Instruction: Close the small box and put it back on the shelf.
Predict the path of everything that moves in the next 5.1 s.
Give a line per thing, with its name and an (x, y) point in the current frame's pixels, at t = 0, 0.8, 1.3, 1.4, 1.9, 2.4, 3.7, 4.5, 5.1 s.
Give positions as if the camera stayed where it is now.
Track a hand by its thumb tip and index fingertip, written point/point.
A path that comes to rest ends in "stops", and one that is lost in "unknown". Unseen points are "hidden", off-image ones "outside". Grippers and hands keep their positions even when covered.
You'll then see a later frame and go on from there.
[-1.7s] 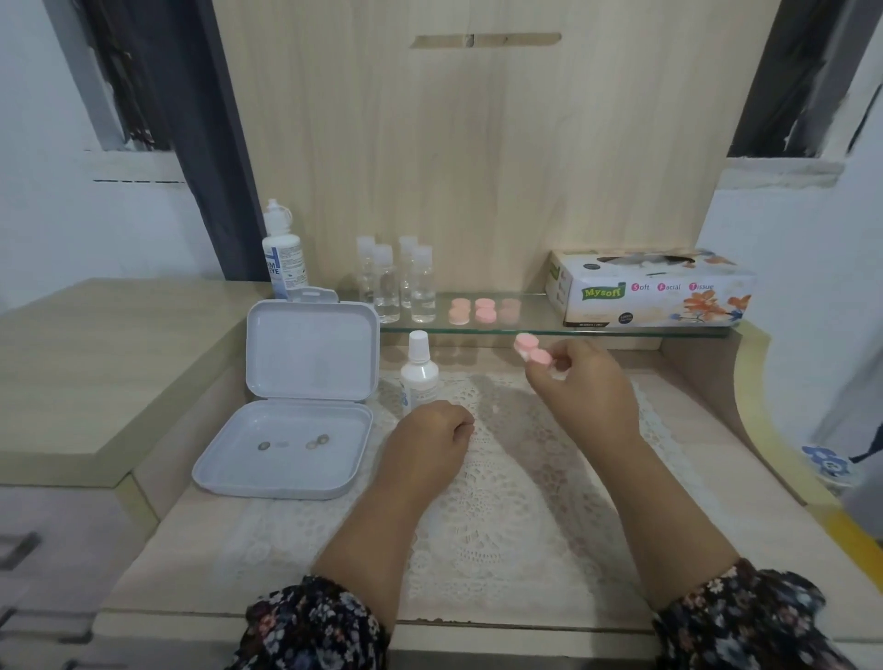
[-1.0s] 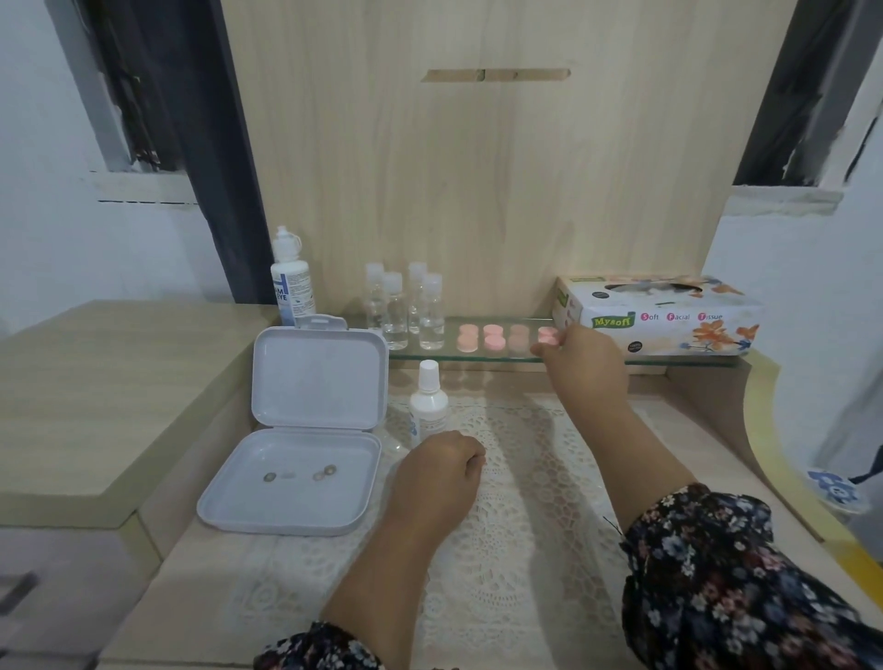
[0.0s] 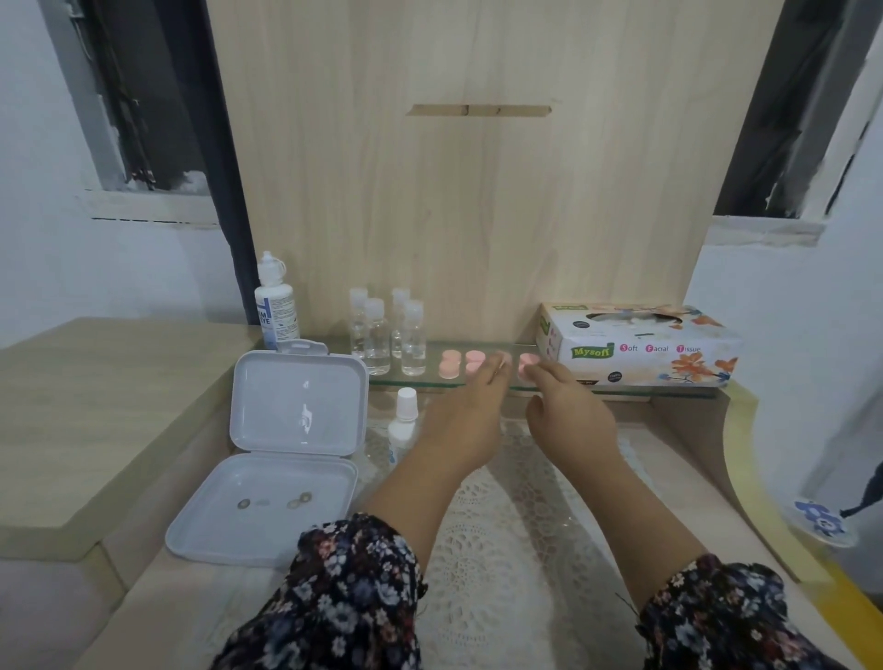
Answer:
white solution bottle with narrow cap: (404, 432) (404, 432) (404, 432) (404, 432) (404, 432) (404, 432) (477, 453) stops
left hand: (475, 411)/(508, 351) (474, 412)/(480, 353) (469, 405)/(452, 357) (468, 405)/(451, 356) (470, 407)/(460, 349) (470, 414)/(476, 355) (479, 470)/(490, 428) (475, 474)/(487, 431) (468, 477)/(481, 431)
right hand: (544, 395)/(524, 364) (534, 399)/(513, 364) (496, 399)/(467, 360) (496, 398)/(465, 360) (503, 399)/(474, 357) (521, 398)/(495, 362) (503, 443)/(505, 456) (509, 445)/(503, 444) (502, 451)/(498, 434)

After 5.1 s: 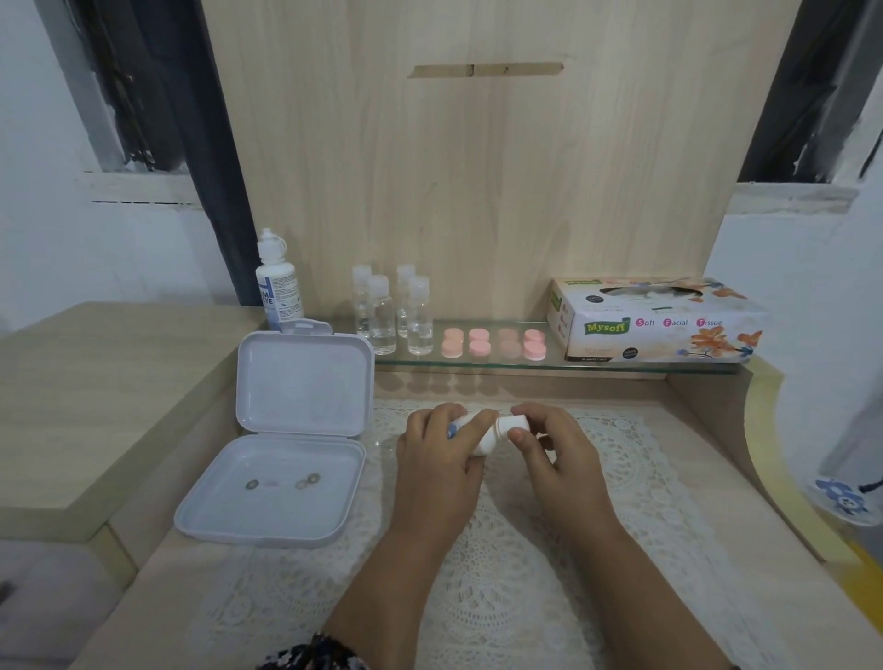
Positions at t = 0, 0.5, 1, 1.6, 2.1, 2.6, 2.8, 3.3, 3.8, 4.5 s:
white solution bottle with narrow cap: (481, 435) (481, 434) (482, 434) (442, 391) (309, 260) (327, 291) (328, 291) (320, 283) (312, 290) (312, 290)
left hand: (478, 457)/(491, 411) (479, 457)/(491, 410) (482, 456)/(491, 409) (467, 393)/(445, 362) (333, 261)/(308, 245) (336, 297)/(321, 283) (341, 300)/(320, 282) (324, 255)/(312, 244) (389, 283)/(387, 263) (364, 249)/(373, 234)
right hand: (512, 430)/(508, 414) (510, 433)/(506, 410) (522, 421)/(514, 411) (482, 374)/(470, 370) (422, 314)/(409, 299) (426, 303)/(412, 275) (429, 306)/(412, 276) (422, 305)/(417, 265) (419, 310)/(414, 274) (418, 258)/(395, 254)

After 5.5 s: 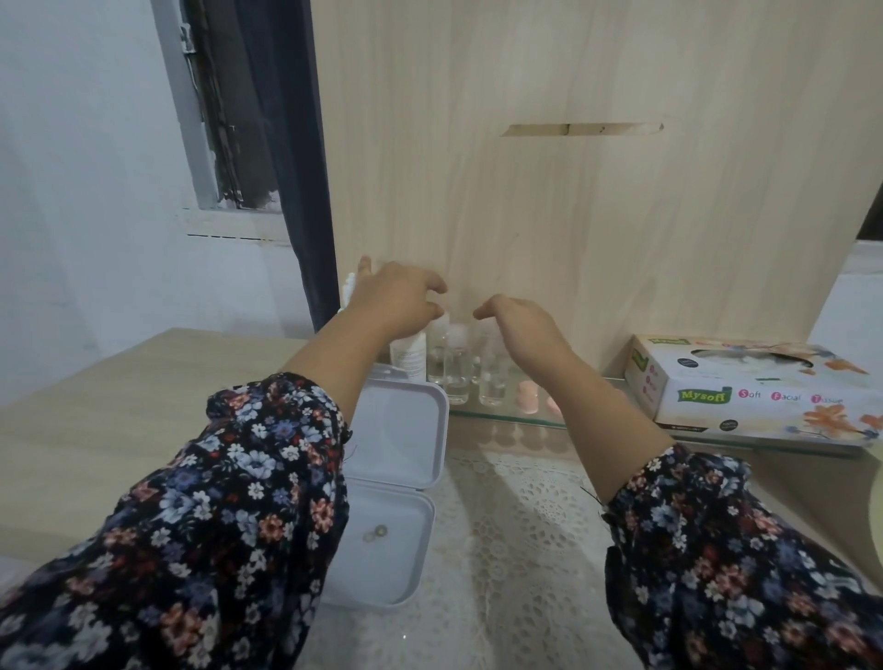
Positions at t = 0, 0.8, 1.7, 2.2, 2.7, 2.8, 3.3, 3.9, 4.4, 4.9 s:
left hand: (440, 299)/(442, 281) (441, 300)/(447, 279) (525, 415)/(542, 395) (547, 429)/(565, 393) (551, 437)/(566, 402) (550, 436)/(565, 398) (551, 434)/(564, 396) (573, 447)/(595, 405) (542, 445)/(561, 399) (521, 444)/(532, 385)
right hand: (491, 304)/(469, 314) (496, 342)/(490, 321) (555, 396)/(548, 393) (598, 404)/(587, 381) (596, 405)/(584, 395) (615, 408)/(604, 392) (631, 410)/(614, 406) (630, 405)/(617, 405) (609, 420)/(587, 402) (575, 440)/(564, 397)

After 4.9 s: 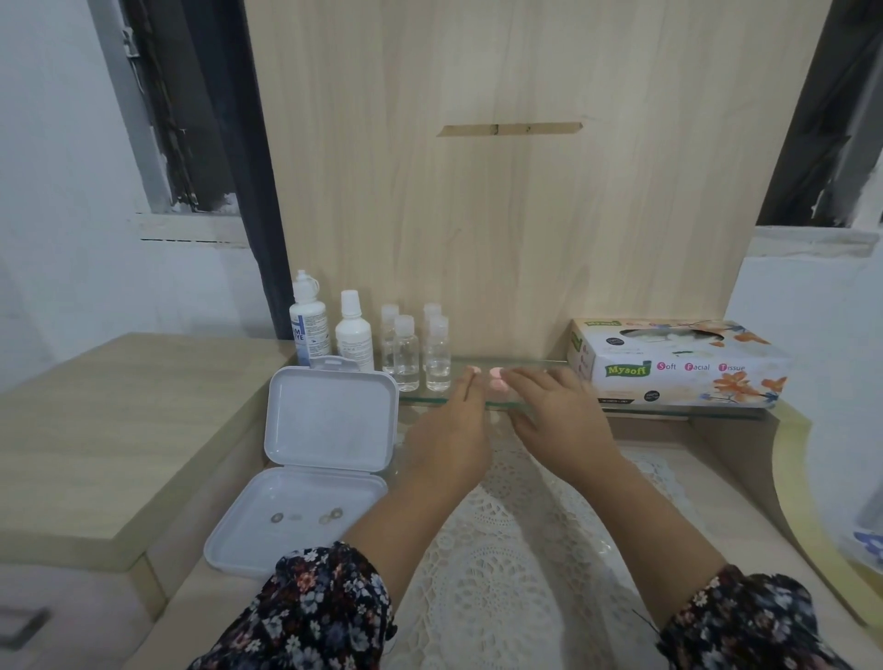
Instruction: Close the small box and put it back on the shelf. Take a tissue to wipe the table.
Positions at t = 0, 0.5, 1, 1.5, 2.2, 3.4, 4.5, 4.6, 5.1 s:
white tissue: hidden hidden hidden hidden hidden hidden (684, 280) (680, 275) (557, 489)
left hand: (467, 425)/(477, 369) (461, 427)/(470, 373) (482, 437)/(511, 377) (485, 435)/(510, 378) (588, 371)/(605, 347) (604, 367)/(610, 342) (597, 378)/(613, 333) (623, 391)/(608, 323) (557, 429)/(566, 423)
right hand: (517, 418)/(506, 379) (505, 424)/(496, 389) (534, 410)/(527, 387) (534, 418)/(526, 391) (651, 346)/(650, 355) (643, 338)/(634, 338) (741, 241)/(738, 235) (739, 233)/(740, 226) (583, 432)/(580, 424)

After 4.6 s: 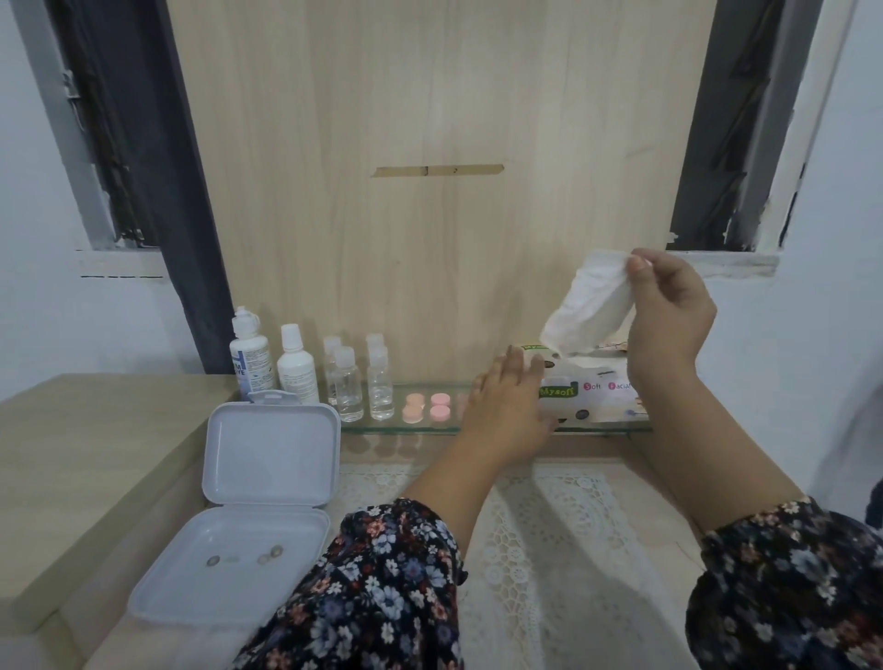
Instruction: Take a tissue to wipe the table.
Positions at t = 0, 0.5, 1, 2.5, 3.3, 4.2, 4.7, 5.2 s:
white tissue: (589, 303) (485, 512) (453, 524) (454, 606) (422, 509) (470, 649) (420, 562) (455, 571)
left hand: (552, 412)/(537, 347) (485, 453)/(492, 446) (456, 528)/(444, 534) (458, 591)/(467, 574) (453, 525)/(440, 498) (474, 662)/(491, 629) (432, 597)/(450, 553) (492, 638)/(470, 564)
right hand: (634, 265)/(633, 258) (508, 454)/(504, 447) (473, 557)/(497, 476) (513, 588)/(486, 602) (550, 538)/(528, 522) stops

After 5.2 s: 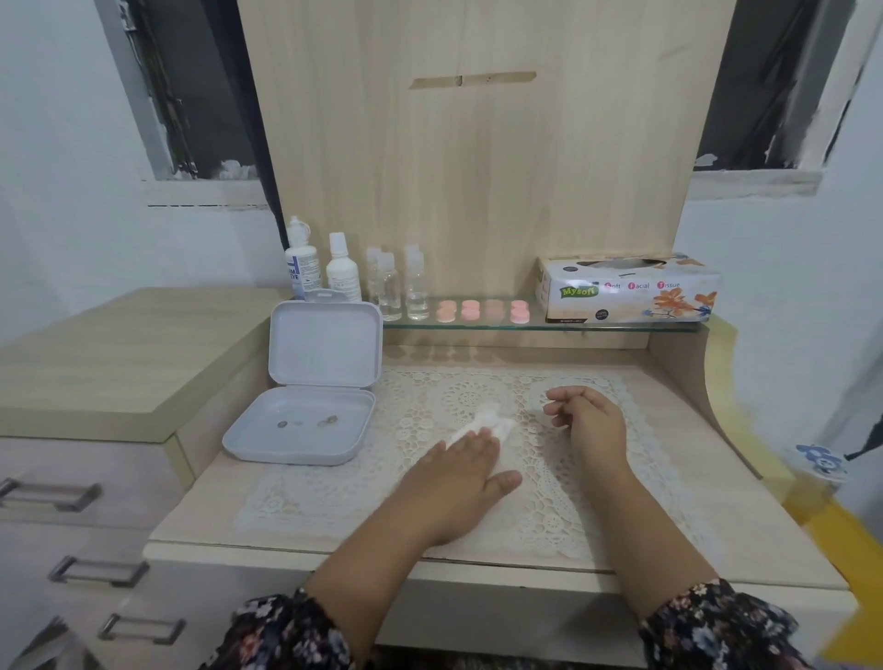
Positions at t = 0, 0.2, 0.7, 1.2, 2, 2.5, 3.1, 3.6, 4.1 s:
white tissue: (483, 428) (450, 403) (443, 376) (557, 401) (425, 384) (544, 417) (443, 406) (484, 416) (473, 449)
left hand: (513, 472)/(496, 428) (488, 435)/(459, 400) (443, 406)/(460, 372) (562, 417)/(570, 418) (427, 412)/(436, 381) (539, 457)/(558, 453) (425, 427)/(448, 397) (483, 456)/(502, 427) (449, 477)/(472, 441)
right hand: (566, 412)/(546, 398) (567, 412)/(547, 397) (570, 409)/(550, 394) (588, 405)/(578, 387) (591, 403)/(573, 390) stops

